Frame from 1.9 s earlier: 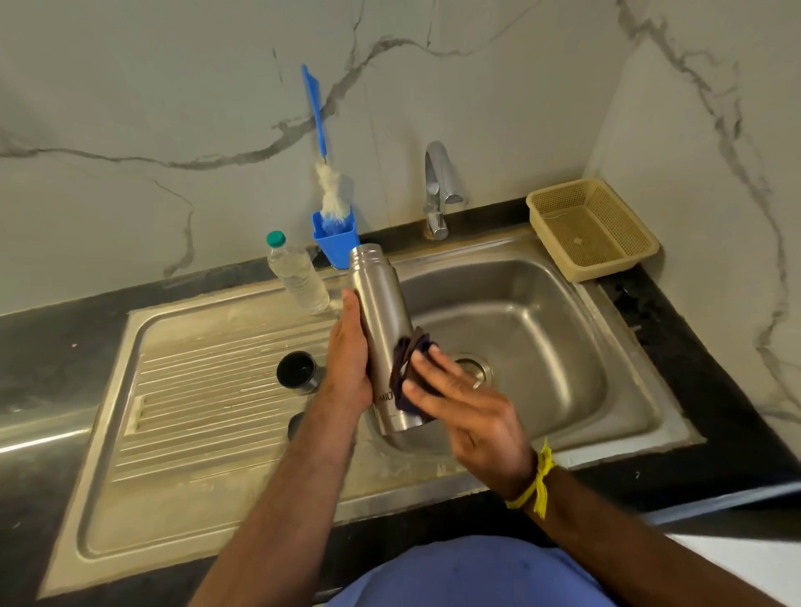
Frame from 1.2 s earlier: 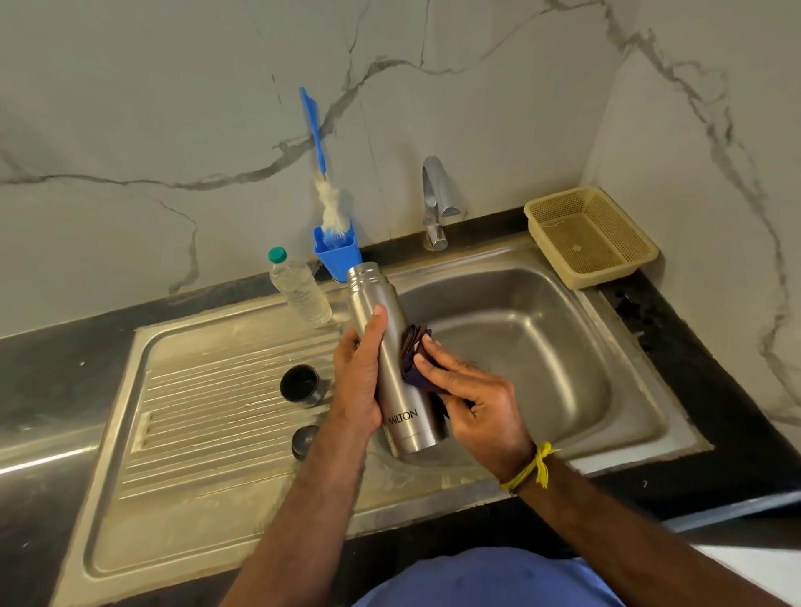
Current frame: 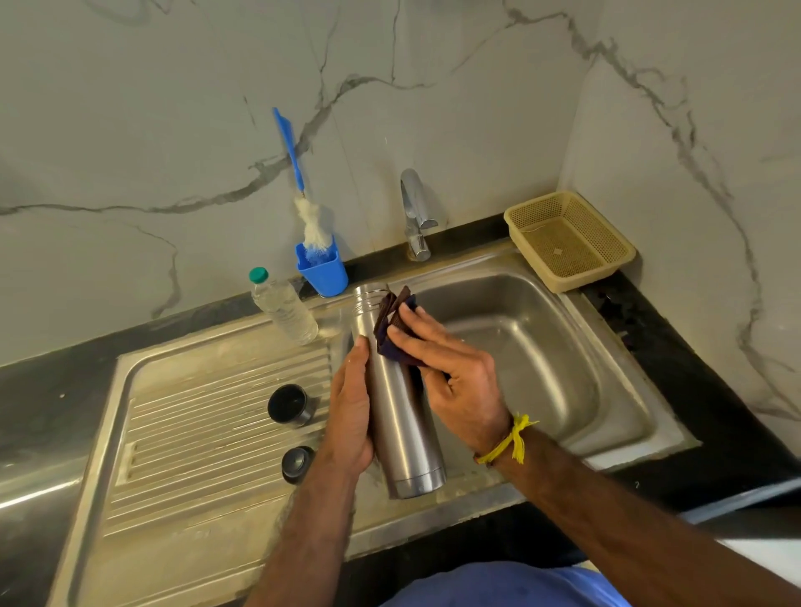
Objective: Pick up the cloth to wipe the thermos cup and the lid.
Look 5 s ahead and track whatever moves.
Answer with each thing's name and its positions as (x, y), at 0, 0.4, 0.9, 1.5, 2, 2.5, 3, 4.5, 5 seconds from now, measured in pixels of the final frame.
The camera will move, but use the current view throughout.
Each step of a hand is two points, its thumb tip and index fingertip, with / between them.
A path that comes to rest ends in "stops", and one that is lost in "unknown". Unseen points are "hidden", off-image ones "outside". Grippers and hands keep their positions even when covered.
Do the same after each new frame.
stainless steel thermos flask: (399, 394) (387, 385) (362, 349) (375, 370) (390, 350) (392, 368) (385, 412) (371, 409) (380, 432)
dark checkered cloth: (393, 328) (397, 359) (409, 403) (442, 389) (430, 338) (465, 372) (447, 359) (447, 369) (441, 387)
left hand: (367, 341)/(393, 333) (377, 327)/(387, 331) (351, 302)/(357, 317) (341, 323)/(365, 348) (356, 328)/(391, 335) (359, 321)/(370, 340) (420, 384)/(389, 349) (417, 419)/(366, 361) (424, 441)/(376, 388)
right hand: (426, 354)/(401, 322) (429, 383)/(403, 353) (447, 419)/(414, 400) (465, 393)/(445, 350) (467, 371)/(430, 346) (477, 362)/(458, 329) (450, 336)/(439, 309) (446, 332)/(431, 324) (437, 355)/(423, 346)

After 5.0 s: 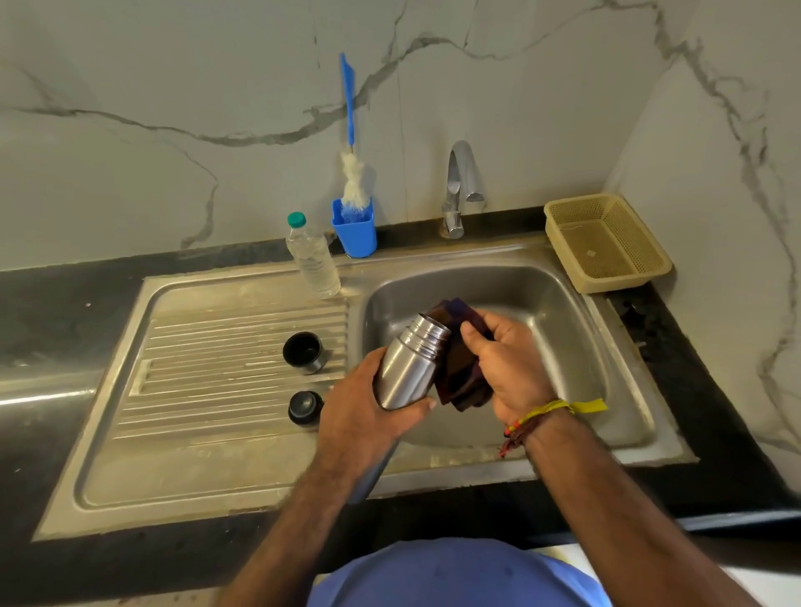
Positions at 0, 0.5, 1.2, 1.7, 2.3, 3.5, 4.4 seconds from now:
stainless steel thermos flask: (394, 388) (323, 380) (211, 395) stops
dark checkered cloth: (461, 357) (452, 352) (385, 384) (392, 400) (419, 395) (454, 331) (419, 322)
black thermos stopper: (305, 408) (305, 408) (305, 408) (305, 408) (337, 400) (433, 332) (403, 339)
left hand: (435, 403)/(397, 346) (361, 366)/(309, 338) (241, 394)/(181, 373) (257, 421)/(184, 426) (357, 408)/(338, 380) (434, 335)/(426, 307) (422, 354)/(408, 327)
right hand: (462, 326)/(449, 315) (465, 324)/(450, 318) (393, 359)/(382, 354) (399, 377)/(391, 372) (415, 382)/(412, 365) (456, 308)/(446, 292) (431, 346)/(427, 319)

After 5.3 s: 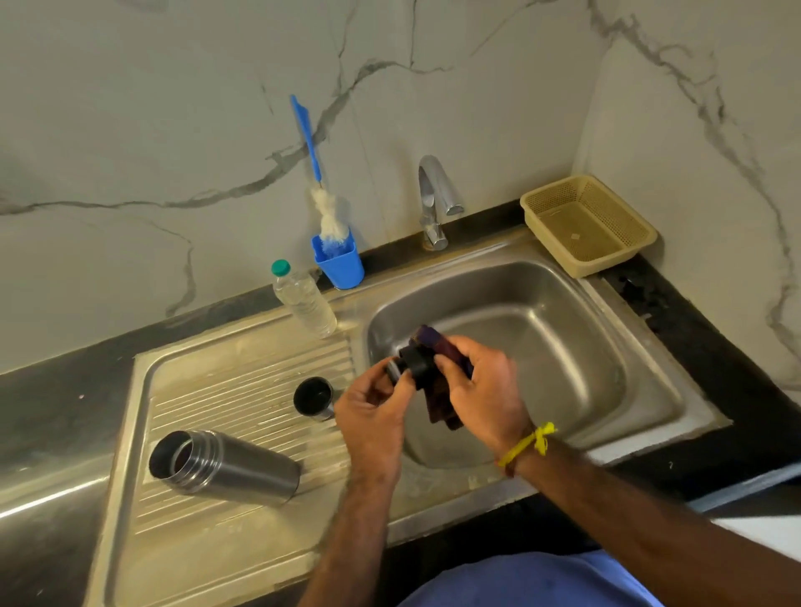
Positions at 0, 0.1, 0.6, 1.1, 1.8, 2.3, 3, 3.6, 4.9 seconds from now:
dark checkered cloth: (439, 374) (436, 389) (439, 391) (444, 398) (437, 428) (443, 427) (484, 380) (475, 383) (482, 333)
black thermos stopper: (411, 365) (399, 365) (404, 373) (407, 389) (385, 413) (354, 441) (352, 449) (350, 456) (350, 456)
steel cup lid with black interior: (315, 398) (315, 398) (315, 398) (315, 398) (315, 398) (315, 398) (379, 374) (451, 381) (460, 352)
left hand: (408, 374)/(406, 355) (397, 373)/(395, 355) (401, 381)/(393, 364) (408, 396)/(396, 376) (394, 418)/(381, 399) (351, 449)/(324, 409) (391, 400)/(380, 353) (457, 409)/(464, 361) (486, 366)/(471, 326)
right hand: (441, 356)/(432, 341) (436, 368)/(428, 351) (438, 370)/(431, 359) (439, 376)/(432, 363) (439, 403)/(429, 394) (442, 403)/(432, 397) (479, 375)/(486, 354) (479, 398)/(459, 397) (510, 347)/(478, 347)

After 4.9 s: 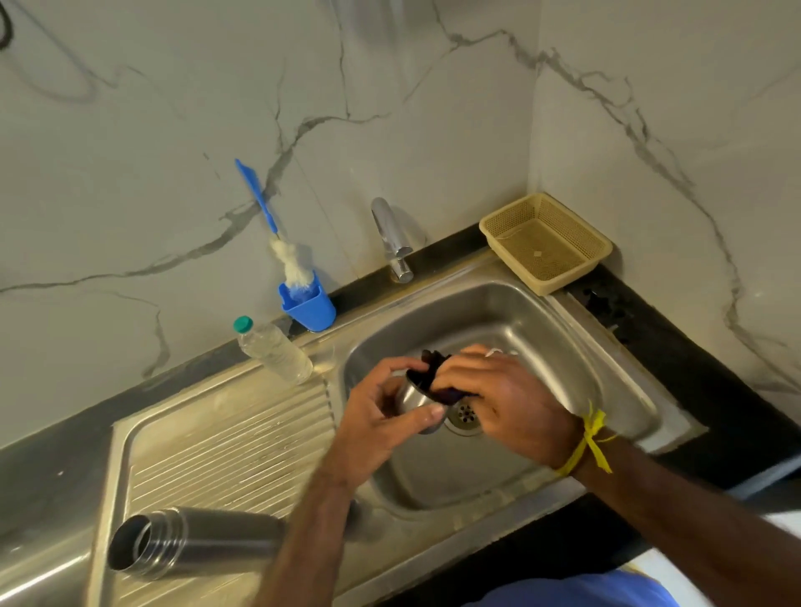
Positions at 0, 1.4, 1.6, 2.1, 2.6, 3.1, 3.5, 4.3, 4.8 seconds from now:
dark checkered cloth: (437, 375) (448, 409) (445, 413) (440, 363) (451, 399) (488, 414) (518, 340) (526, 247) (526, 247)
steel cup lid with black interior: (419, 397) (403, 357) (392, 361) (409, 382) (405, 387) (424, 408) (400, 406) (316, 433) (291, 463)
left hand: (443, 409)/(427, 368) (407, 368)/(412, 362) (404, 378)/(418, 375) (413, 395)/(425, 388) (410, 397)/(422, 399) (435, 410)/(439, 416) (420, 403)/(411, 418) (347, 427)/(296, 423) (319, 462)/(281, 451)
right hand: (465, 388)/(435, 390) (440, 394)/(424, 396) (434, 385)/(429, 390) (443, 365)/(434, 357) (443, 379)/(442, 379) (489, 393)/(489, 393) (519, 324)/(518, 316) (482, 305)/(486, 291) (414, 404)/(410, 390)

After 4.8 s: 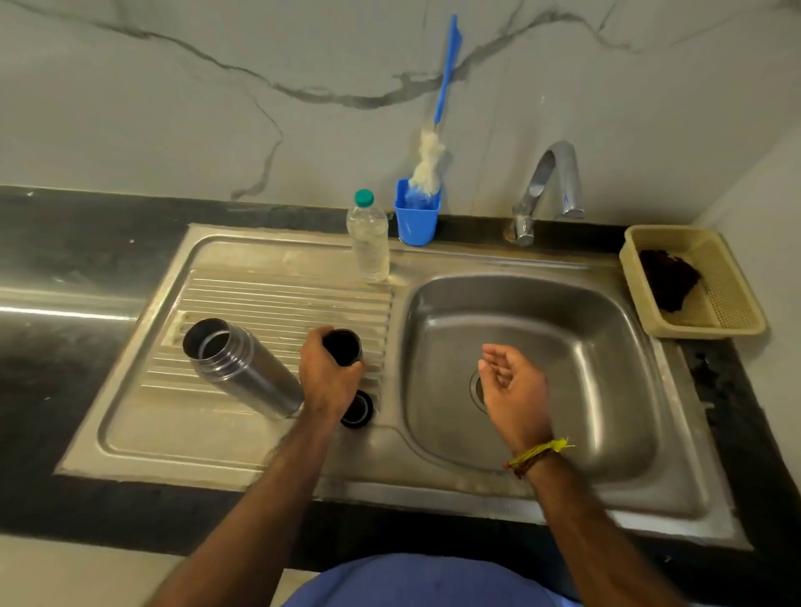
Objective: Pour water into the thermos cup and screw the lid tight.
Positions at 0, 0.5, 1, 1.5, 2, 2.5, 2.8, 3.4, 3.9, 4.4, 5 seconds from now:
stainless steel thermos flask: (248, 370) (248, 370) (248, 370) (248, 370) (248, 370) (248, 370) (248, 370) (248, 370) (248, 370) (247, 366) (456, 365)
clear plastic water bottle: (369, 238) (369, 238) (374, 253) (467, 380) (410, 427) (359, 454) (343, 460) (271, 470) (224, 468) (171, 436) (353, 342)
teal bottle cap: (364, 198) (364, 198) (383, 225) (487, 338) (428, 403) (366, 436) (343, 445) (388, 452) (375, 461) stops
left hand: (364, 362)/(335, 333) (378, 368)/(323, 318) (361, 401)/(326, 356) (510, 414)/(471, 341) (446, 458)/(423, 402) (387, 487)/(361, 423) (365, 499)/(345, 432) (302, 497)/(272, 447) (252, 492)/(216, 450) (197, 458)/(150, 410) (378, 395)/(385, 318)
right hand: (483, 364)/(485, 350) (412, 280)/(421, 253) (374, 233)/(381, 221) (453, 331)/(473, 327) (392, 426)/(418, 396) (335, 467)/(332, 427) (323, 478)/(314, 440) (372, 464)/(380, 461) (316, 440)/(337, 409) (201, 395)/(234, 328) (424, 395)/(459, 329)

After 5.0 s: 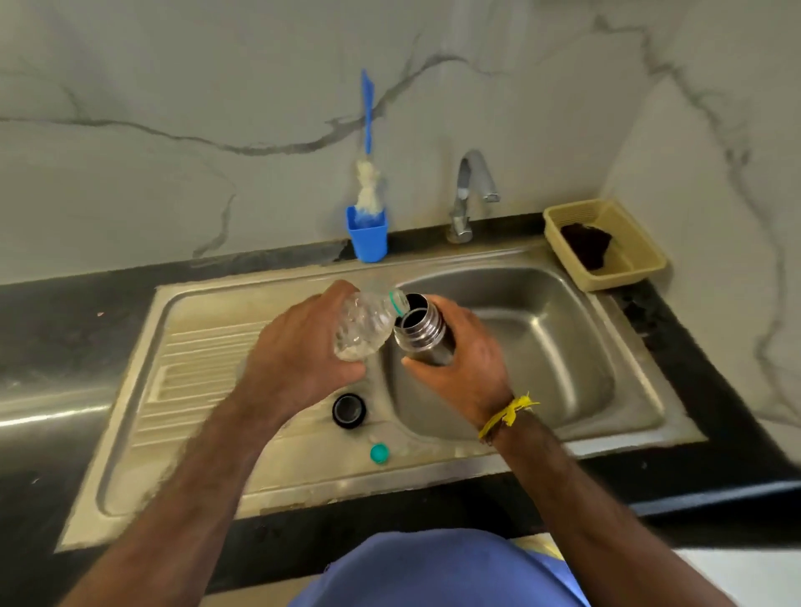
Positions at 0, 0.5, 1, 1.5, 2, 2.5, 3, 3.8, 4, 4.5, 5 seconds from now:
stainless steel thermos flask: (428, 338) (470, 337) (463, 337) (457, 343) (457, 352) (457, 357) (452, 358) (453, 370) (450, 376) (454, 372) (461, 365)
clear plastic water bottle: (335, 335) (357, 321) (351, 315) (352, 307) (359, 300) (364, 303) (365, 302) (365, 321) (360, 329) stops
left hand: (366, 366)/(358, 301) (386, 341)/(406, 287) (384, 341)/(404, 285) (373, 334)/(401, 286) (394, 318)/(409, 289) (396, 328)/(412, 298) (403, 338)/(414, 302) (405, 359)/(409, 324) (400, 367)/(402, 331) (403, 367)/(404, 332) (391, 341)/(414, 306)
right hand: (406, 363)/(421, 301) (457, 355)/(468, 298) (455, 355)/(460, 301) (450, 362)/(453, 306) (449, 369)/(451, 315) (452, 371)/(453, 316) (446, 373)/(446, 316) (449, 385)/(444, 329) (446, 388)/(441, 333) (448, 387)/(443, 333) (449, 383)/(450, 326)

